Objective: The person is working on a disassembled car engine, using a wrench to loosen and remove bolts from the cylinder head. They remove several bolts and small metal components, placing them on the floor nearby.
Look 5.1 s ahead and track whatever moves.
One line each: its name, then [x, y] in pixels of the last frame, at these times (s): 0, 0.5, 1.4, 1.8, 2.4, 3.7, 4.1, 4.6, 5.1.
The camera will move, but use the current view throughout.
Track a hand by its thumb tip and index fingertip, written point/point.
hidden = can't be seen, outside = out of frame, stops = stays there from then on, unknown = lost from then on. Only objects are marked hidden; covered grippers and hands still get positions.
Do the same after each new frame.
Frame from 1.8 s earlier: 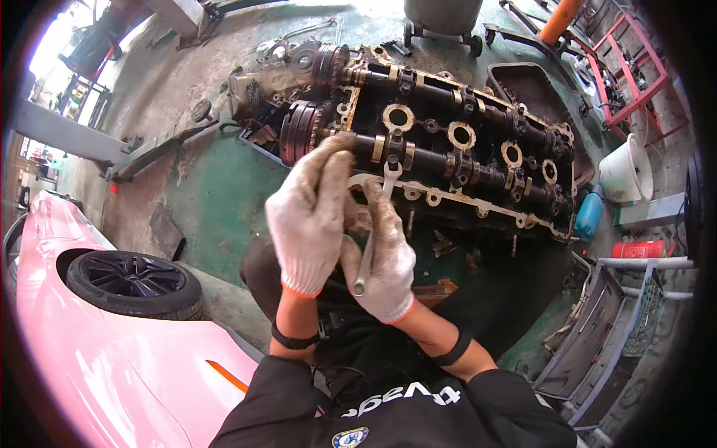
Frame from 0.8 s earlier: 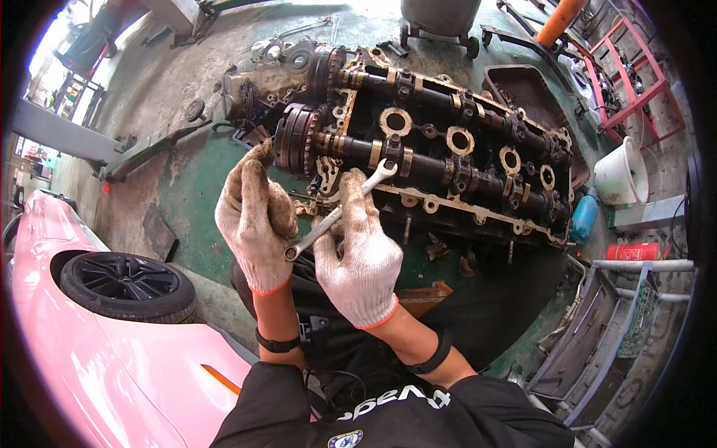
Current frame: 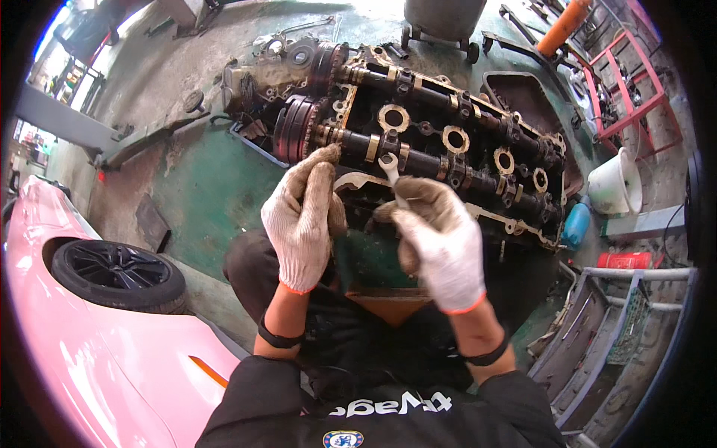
silver combination wrench: [404, 205] [452, 133] [387, 180] [352, 205] [312, 185] [389, 230] [388, 223] [384, 221] [440, 183]
dark camshaft cap bolt: [388, 159] [407, 152] [407, 154] [407, 155] hidden [401, 167] [401, 157] [402, 157] [402, 151]
left hand: [319, 167]/[329, 151] [344, 163]/[352, 149] [216, 178]/[224, 157] [216, 169]/[226, 153] [227, 162]/[240, 150] [333, 172]/[325, 147] [345, 166]/[346, 143] [343, 162]/[343, 140] [338, 167]/[340, 145]
right hand: [400, 213]/[398, 188] [466, 116]/[461, 106] [320, 190]/[290, 165] [348, 237]/[321, 213] [312, 195]/[296, 176] [383, 267]/[358, 236] [382, 266]/[361, 233] [386, 264]/[366, 237] [444, 202]/[447, 180]

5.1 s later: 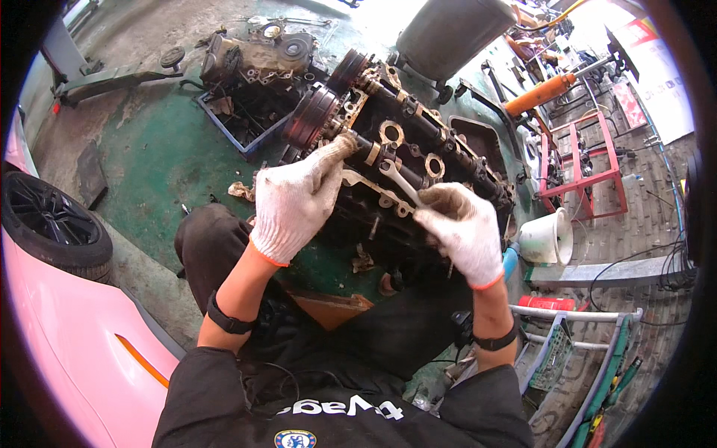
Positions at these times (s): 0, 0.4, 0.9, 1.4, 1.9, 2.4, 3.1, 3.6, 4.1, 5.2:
silver combination wrench: [417, 199] [419, 135] [406, 172] [387, 223] [433, 189] [396, 117] [416, 215] [424, 149] [392, 277] [337, 285]
dark camshaft cap bolt: [385, 165] [390, 166] [391, 167] [392, 168] [391, 167] [391, 169] [393, 167] [386, 161] hidden [352, 139]
left hand: [334, 162]/[340, 143] [330, 162]/[335, 143] [246, 137]/[245, 114] [231, 136]/[229, 116] [251, 137]/[250, 117] [249, 135]/[250, 118] [254, 133]/[255, 116] [257, 138]/[263, 121] [381, 175]/[389, 145] [367, 154]/[354, 139]
right hand: [418, 216]/[422, 198] [426, 104]/[424, 98] [326, 117]/[323, 95] [365, 263]/[365, 244] [439, 200]/[442, 182] [399, 79]/[398, 72] [416, 254]/[410, 242] [461, 136]/[449, 126] [430, 231]/[408, 217] [338, 273]/[322, 265]

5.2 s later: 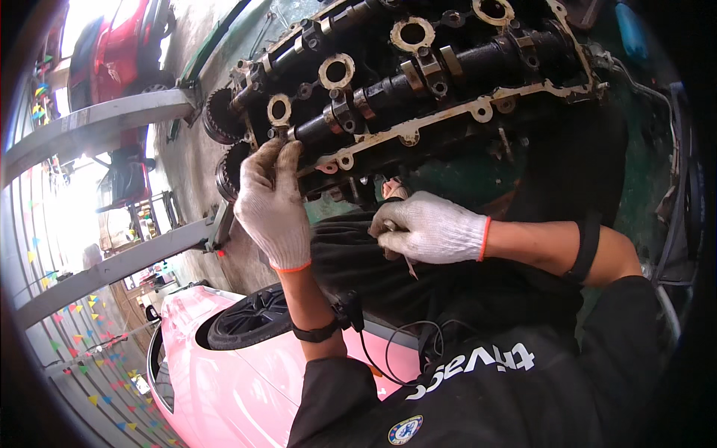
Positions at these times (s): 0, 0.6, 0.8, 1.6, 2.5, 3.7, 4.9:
silver combination wrench: [401, 244] [402, 243] [402, 241] [410, 243] hidden [407, 235] [426, 223]
dark camshaft cap bolt: [281, 143] [278, 154] [274, 157] [279, 145] [278, 162] [294, 137] [324, 114]
left hand: [289, 148]/[277, 147] [284, 153]/[275, 152] [281, 159]/[264, 147] [286, 154]/[277, 154] [287, 157]/[273, 152] [298, 153]/[279, 138] [316, 130]/[303, 133]
right hand: [384, 239]/[379, 234] [382, 229]/[382, 229] [385, 224]/[386, 223] [390, 220]/[390, 216] [388, 218]/[387, 214] [392, 213]/[392, 212] [412, 204]/[408, 197]

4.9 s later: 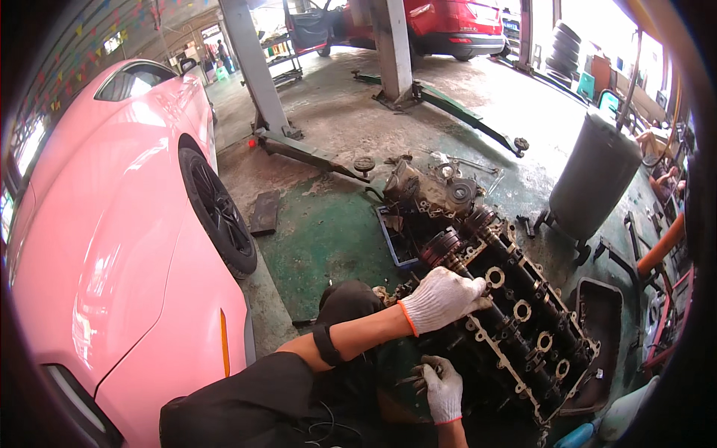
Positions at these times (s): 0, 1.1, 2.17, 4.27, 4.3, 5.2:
silver combination wrench: [412, 380] [417, 377] [416, 377] [411, 371] [410, 369] outside
left hand: [487, 304]/[477, 290] [487, 304]/[479, 286] [488, 304]/[472, 290] [472, 304]/[478, 292] [473, 304]/[477, 292] [478, 291]/[482, 276]
right hand: [426, 367]/[424, 360] [424, 365]/[422, 359] [427, 364]/[426, 358] [413, 360]/[411, 356] [413, 360]/[411, 355] outside/[410, 436]

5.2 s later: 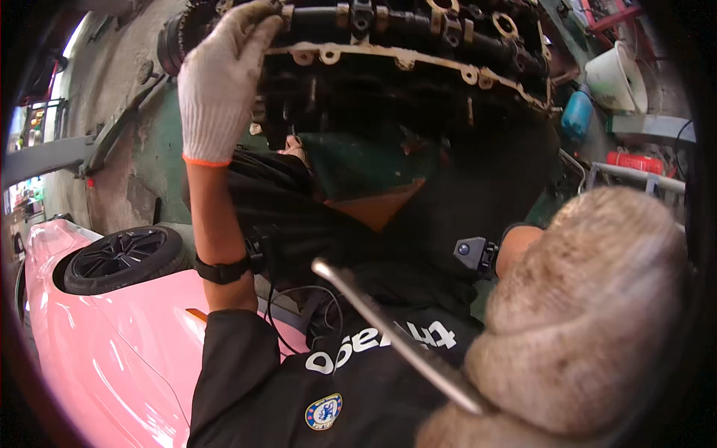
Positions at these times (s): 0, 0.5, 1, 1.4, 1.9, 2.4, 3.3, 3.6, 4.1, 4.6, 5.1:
silver combination wrench: [431, 364] hidden hidden hidden hidden hidden hidden hidden hidden [581, 185] [346, 109]
dark camshaft cap bolt: [273, 13] [265, 22] [260, 22] hidden hidden hidden hidden hidden hidden hidden hidden
left hand: [271, 23]/[266, 9] [279, 20]/[262, 25] [255, 17]/[245, 26] [167, 47]/[189, 34] [299, 130]/[315, 142] [351, 161]/[363, 163] [349, 177]/[358, 184] [352, 174]/[360, 181] [364, 150]/[366, 153] [435, 145]/[439, 135] outside
right hand: [342, 432]/[274, 417] [318, 227]/[283, 216] [331, 176]/[316, 168] [331, 176]/[319, 170] [373, 178]/[367, 172] [428, 174]/[424, 168] [431, 180]/[435, 186] [429, 177]/[432, 183] [440, 175]/[440, 172] [603, 191]/[590, 174] [345, 153]/[318, 161]

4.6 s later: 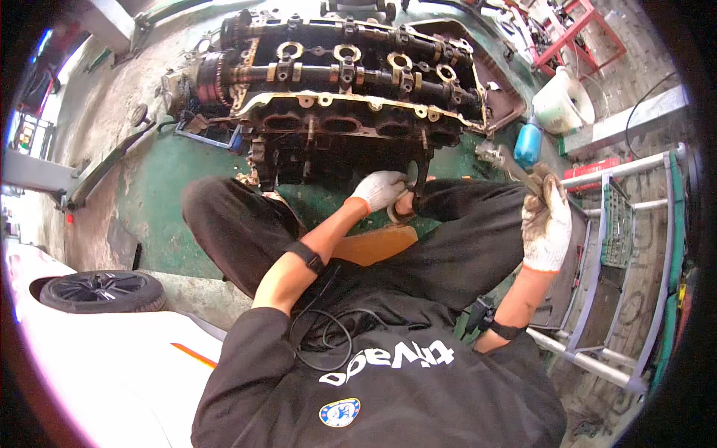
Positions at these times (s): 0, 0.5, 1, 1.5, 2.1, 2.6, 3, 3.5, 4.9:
silver combination wrench: [524, 179] [341, 130] [297, 115] [287, 119] [296, 117] [342, 61] [386, 51] [371, 54] [330, 87]
left hand: [401, 186]/[404, 179] [284, 43]/[287, 36] [292, 56]/[286, 51] [283, 56]/[276, 60] [287, 65]/[281, 67] [286, 64]/[282, 64] [282, 72]/[284, 63] stops
right hand: [543, 176]/[530, 169] [343, 155]/[320, 168] [293, 137]/[286, 157] [278, 140]/[273, 163] [296, 132]/[290, 160] [394, 53]/[375, 58] [425, 43]/[401, 38] [390, 54]/[383, 50] [356, 90]/[345, 94]

